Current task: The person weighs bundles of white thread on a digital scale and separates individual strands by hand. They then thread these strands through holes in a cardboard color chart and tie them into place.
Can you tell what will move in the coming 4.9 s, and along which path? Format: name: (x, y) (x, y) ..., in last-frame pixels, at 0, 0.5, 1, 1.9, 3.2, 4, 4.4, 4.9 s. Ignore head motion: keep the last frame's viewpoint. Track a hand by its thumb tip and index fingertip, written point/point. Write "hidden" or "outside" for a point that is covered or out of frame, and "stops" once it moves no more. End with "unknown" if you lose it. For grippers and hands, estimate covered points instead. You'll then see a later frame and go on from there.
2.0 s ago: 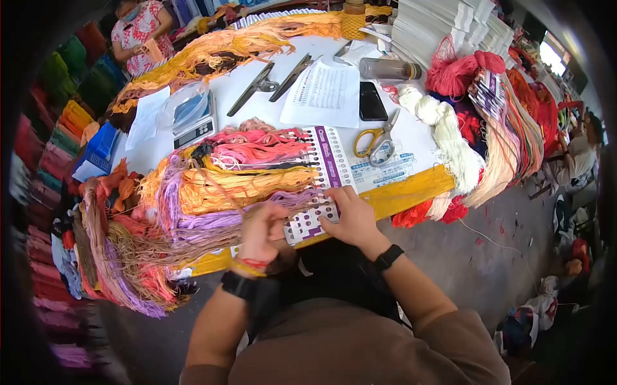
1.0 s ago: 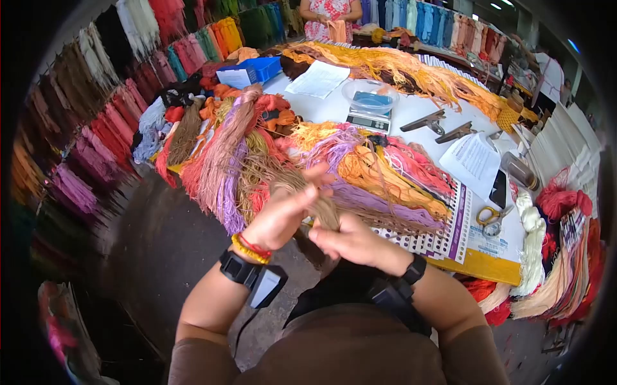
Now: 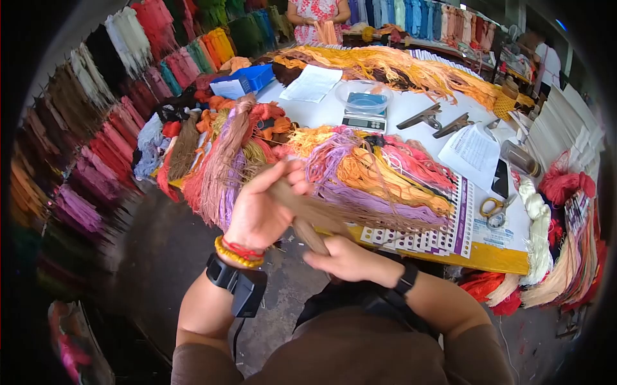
brown thread skein: (301, 223) (323, 233) (323, 223) (237, 128) (253, 155) stops
large white thread skein: (536, 229) (536, 229) (536, 229) (536, 229) (542, 229) (435, 203) (381, 227) (371, 234)
left hand: (276, 162)/(299, 163) (331, 252)/(337, 262) (277, 189)/(303, 198) (203, 56)/(211, 58) (332, 223)/(336, 226) (445, 253)/(452, 210) (387, 246)/(386, 212) (367, 231)/(371, 204)
right hand: (305, 261)/(313, 262) (334, 225)/(319, 206) (336, 225)/(325, 210) (400, 257)/(399, 233) (532, 204)/(542, 204) (461, 242)/(470, 223) (396, 238)/(403, 203) (390, 219)/(382, 210)

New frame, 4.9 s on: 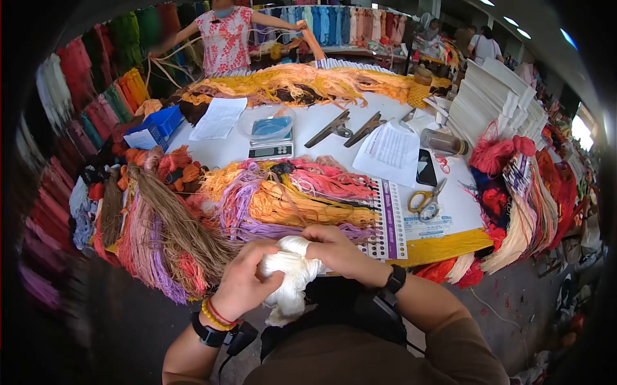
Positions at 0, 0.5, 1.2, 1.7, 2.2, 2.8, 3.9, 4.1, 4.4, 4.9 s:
large white thread skein: (289, 272) (271, 254) (229, 294) (209, 331) (116, 160) (149, 320) (231, 237) (228, 232) (227, 230) (205, 231)
left hand: (281, 274)/(275, 249) (241, 257)/(241, 237) (180, 238)/(226, 239) (100, 216)/(181, 173) (35, 114)/(84, 89) (95, 267)/(116, 255) (237, 217)/(247, 217) (238, 219)/(247, 219) (239, 218)/(247, 219) (213, 228)/(225, 223)
right hand: (303, 254)/(294, 246) (319, 228)/(281, 221) (228, 282)/(214, 262) (235, 332)/(196, 336) (140, 220)/(153, 198) (337, 309)/(335, 286) (286, 162)/(286, 153) (281, 160)/(282, 146) (279, 160)/(281, 147) (250, 187)/(251, 186)

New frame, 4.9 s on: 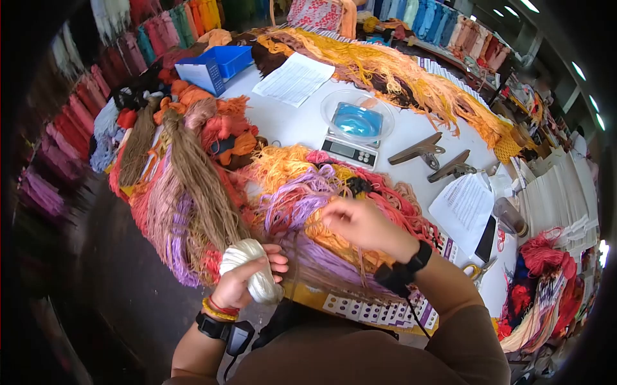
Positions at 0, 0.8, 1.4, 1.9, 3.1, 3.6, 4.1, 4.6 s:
large white thread skein: (253, 267) (270, 310) (165, 313) (261, 299) (191, 301) (145, 320) (221, 297) (230, 289)
thin bundle of white strands: hidden hidden hidden hidden (389, 216) (450, 230) (465, 133) (406, 15)
left hand: (263, 259)/(276, 248) (279, 295)/(295, 272) (78, 258)/(124, 222) (281, 299)/(292, 267) (108, 285)/(114, 291) (99, 301)/(106, 297) (220, 293)/(237, 290) (242, 294)/(253, 293)
right hand: (327, 221)/(326, 216) (300, 297)/(302, 292) (300, 302)/(299, 294) (291, 296)/(298, 295) (495, 168)/(488, 175) (543, 149)/(545, 162) unknown

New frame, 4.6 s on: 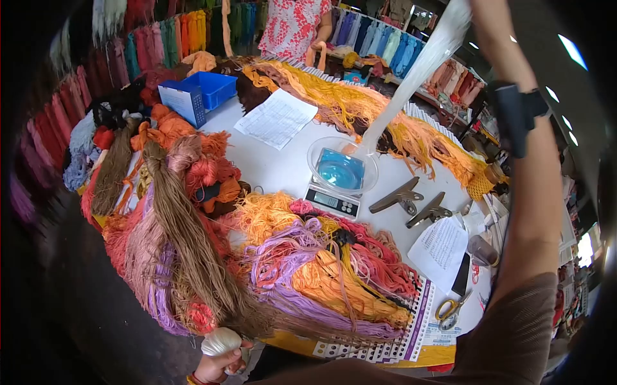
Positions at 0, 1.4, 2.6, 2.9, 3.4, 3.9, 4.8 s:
large white thread skein: (222, 343) (256, 351) (236, 324) (259, 326) (278, 321) (265, 307) (289, 349)
thin bundle of white strands: (416, 77) (343, 171) (343, 171) (343, 171) (343, 171) (341, 169) (316, 293)
left hand: (236, 348)/(245, 345) (276, 357)/(284, 347) (258, 323)/(253, 290) (283, 325)/(283, 302) (308, 329)/(310, 302) (291, 308)/(294, 291) (325, 346)/(333, 346)
right hand: outside (348, 359)/(347, 353) (369, 358)/(371, 340) (387, 360)/(391, 351) (374, 226)/(377, 213) (349, 187)/(353, 184) (333, 327)/(323, 335)

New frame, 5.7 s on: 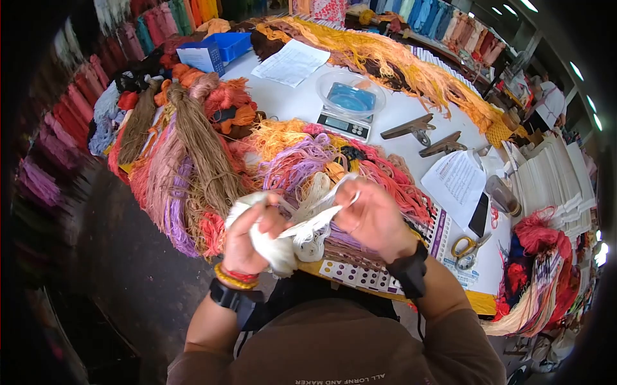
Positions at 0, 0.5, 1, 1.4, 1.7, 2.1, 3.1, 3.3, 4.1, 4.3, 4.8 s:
large white thread skein: (260, 226) (150, 275) (112, 279) (187, 254) (212, 246) (219, 229) (234, 200) (234, 203) (247, 214) (261, 227) (269, 230)
thin bundle of white strands: (316, 212) (360, 197) (436, 159) (397, 22) (359, 83) (341, 93) (343, 94) (344, 94) (302, 174) (315, 167) (316, 181)
left hand: (257, 204)/(274, 194) (87, 251)/(87, 243) (124, 241)/(129, 232) (198, 252)/(205, 247) (227, 250)/(235, 245) (239, 231)/(245, 228) (249, 191)/(264, 191) (249, 192)/(263, 192) (255, 190)/(281, 189) (272, 200)/(296, 195) (293, 213)/(306, 208)
right hand: (360, 179)/(354, 193) (484, 120)/(483, 134) (487, 63)/(484, 76) unknown

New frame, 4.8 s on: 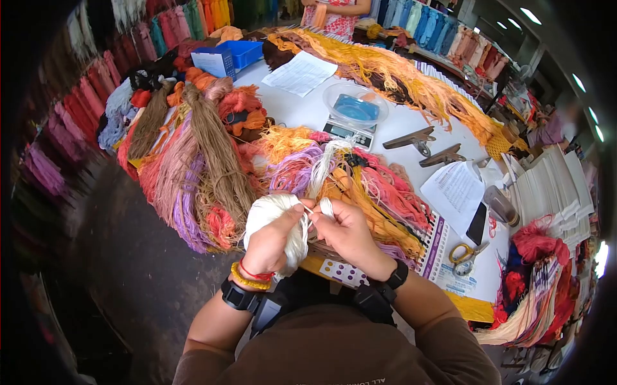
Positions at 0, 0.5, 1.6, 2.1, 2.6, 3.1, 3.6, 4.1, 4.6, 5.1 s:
large white thread skein: (276, 221) (278, 234) (239, 238) (176, 264) (292, 262) (296, 262) (308, 262) (306, 258) (277, 247) (277, 249)
thin bundle of white strands: (321, 178) (342, 178) (342, 222) (507, 244) (410, 267) (414, 269) (429, 266) (419, 268) (398, 273) (396, 272)
cardboard color chart with holes: (430, 250) (430, 250) (430, 250) (430, 250) (416, 274) (417, 275) (424, 274) (421, 274) stops
left hand: (299, 206)/(311, 203) (270, 204)/(286, 200) (246, 226)/(248, 203) (163, 236)/(168, 225) (319, 260)/(317, 271) (323, 259)/(320, 269) (325, 268)/(330, 266) (331, 264)/(331, 272) (299, 259)/(298, 262) (302, 254)/(302, 260)
right hand: (314, 218)/(308, 215) (347, 200)/(348, 209) (383, 226)/(379, 230) (558, 224)/(553, 220) (337, 269)/(341, 268) (334, 268)/(337, 266) (335, 274)/(346, 265) (338, 267)/(343, 262) (344, 275)/(350, 263) (347, 275)/(353, 266)

